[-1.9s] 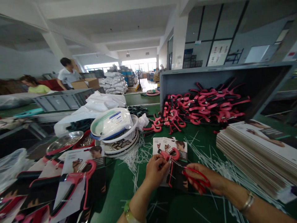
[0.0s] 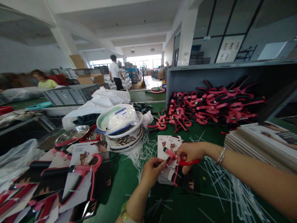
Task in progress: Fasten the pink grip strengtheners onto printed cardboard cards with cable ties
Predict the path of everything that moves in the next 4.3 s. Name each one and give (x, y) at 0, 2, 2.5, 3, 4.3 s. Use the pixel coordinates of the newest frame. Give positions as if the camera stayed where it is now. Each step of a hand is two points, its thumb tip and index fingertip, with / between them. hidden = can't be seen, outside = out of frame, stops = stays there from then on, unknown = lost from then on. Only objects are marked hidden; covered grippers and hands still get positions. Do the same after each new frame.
red scissors: (188, 163) (217, 148) stops
pink gripper tied to a printed card: (174, 160) (67, 165) stops
left hand: (165, 162)/(165, 164) (167, 163)/(158, 157) (164, 159)/(157, 158) (166, 160)/(158, 157) (171, 159)/(168, 163)
right hand: (187, 177)/(183, 166) (191, 161)/(192, 158) (202, 157)/(203, 161) unknown

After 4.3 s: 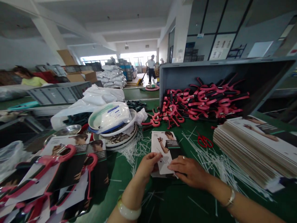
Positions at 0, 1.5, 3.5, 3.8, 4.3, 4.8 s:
printed cardboard card: (167, 152) (153, 144) (155, 164) (144, 160) (147, 161) (163, 154)
white cable tie: (171, 168) (176, 147) (159, 152) (149, 155) (148, 156) (147, 157)
left hand: (163, 154)/(160, 157) (163, 155)/(155, 146) unknown
right hand: (177, 173)/(168, 168) (182, 145)/(183, 149) (162, 157)/(159, 162) (156, 156)/(153, 160) (154, 155)/(151, 158) (173, 138)/(169, 136)

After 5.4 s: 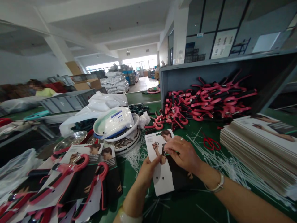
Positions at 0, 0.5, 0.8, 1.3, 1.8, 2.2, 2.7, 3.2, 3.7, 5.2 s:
printed cardboard card: (167, 163) (169, 159) (169, 159) (171, 158) (172, 158) (173, 159) (171, 157) (171, 158) (171, 156) (178, 154)
white cable tie: hidden hidden hidden (203, 147) (192, 155) (176, 156) (175, 170) (173, 165) (175, 168) hidden
left hand: (162, 156)/(162, 154) (162, 154)/(157, 147) (162, 167)/(158, 157) (163, 164)/(158, 154) (165, 165)/(161, 156) (164, 163)/(159, 156) (162, 161)/(159, 156) (161, 162)/(158, 157) (161, 161)/(159, 156) (172, 162)/(174, 163)
right hand: (165, 149)/(164, 149) (191, 144)/(184, 144) (200, 154)/(201, 155) (202, 148)/(203, 152) (190, 146)/(192, 146) (181, 160)/(181, 161) (181, 167)/(182, 171) (178, 162)/(178, 165) (181, 165)/(181, 168) (180, 175)/(179, 166)

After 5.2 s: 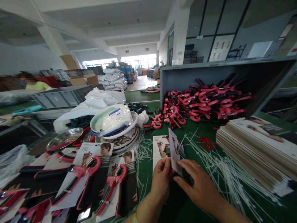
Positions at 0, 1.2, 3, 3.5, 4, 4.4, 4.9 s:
printed cardboard card: (176, 152) (179, 160) (166, 155) (166, 156) (169, 158) stops
pink and black gripper: hidden hidden hidden (179, 114) (169, 135) (166, 150) (165, 151)
left hand: (170, 159)/(172, 161) (178, 145)/(177, 150) (164, 165)/(164, 164) (166, 166)/(164, 164) (166, 168)/(166, 165) (162, 178)/(162, 167) (164, 141)/(160, 138)
right hand: (177, 172)/(177, 163) (186, 161)/(185, 152) (179, 123)/(180, 120) (180, 115)/(182, 114) (171, 133)/(168, 133) (173, 156)/(168, 146) (169, 157)/(168, 159)

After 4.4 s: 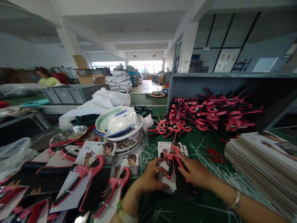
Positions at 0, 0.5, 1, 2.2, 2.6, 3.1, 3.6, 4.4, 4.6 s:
left hand: (168, 190)/(169, 177) (171, 149)/(167, 145) (174, 152)/(176, 153) (171, 157)/(173, 157) stops
right hand: (180, 167)/(175, 155) (176, 167)/(175, 169) (176, 162)/(174, 164) (173, 162)/(176, 166) stops

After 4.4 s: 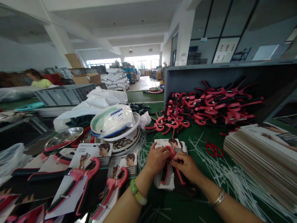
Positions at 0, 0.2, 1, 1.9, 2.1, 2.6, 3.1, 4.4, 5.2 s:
pink and black gripper: (170, 159) (170, 159) (170, 159) (172, 161) (169, 160) (168, 159) (167, 160) (164, 160) (164, 160)
left hand: (169, 156)/(172, 156) (169, 157)/(172, 156) (169, 158)/(173, 155) (171, 161)/(175, 163) (167, 163)/(167, 155) (169, 160)/(166, 156) (158, 158)/(154, 149) (156, 172)/(163, 168) (157, 172)/(162, 168)
right hand: (170, 161)/(174, 164) (170, 161)/(174, 164) (170, 158)/(174, 161) (167, 159)/(166, 158) (171, 156)/(167, 155) (175, 167)/(172, 171) (180, 182)/(175, 179) (165, 170)/(164, 173) (165, 170)/(165, 173)

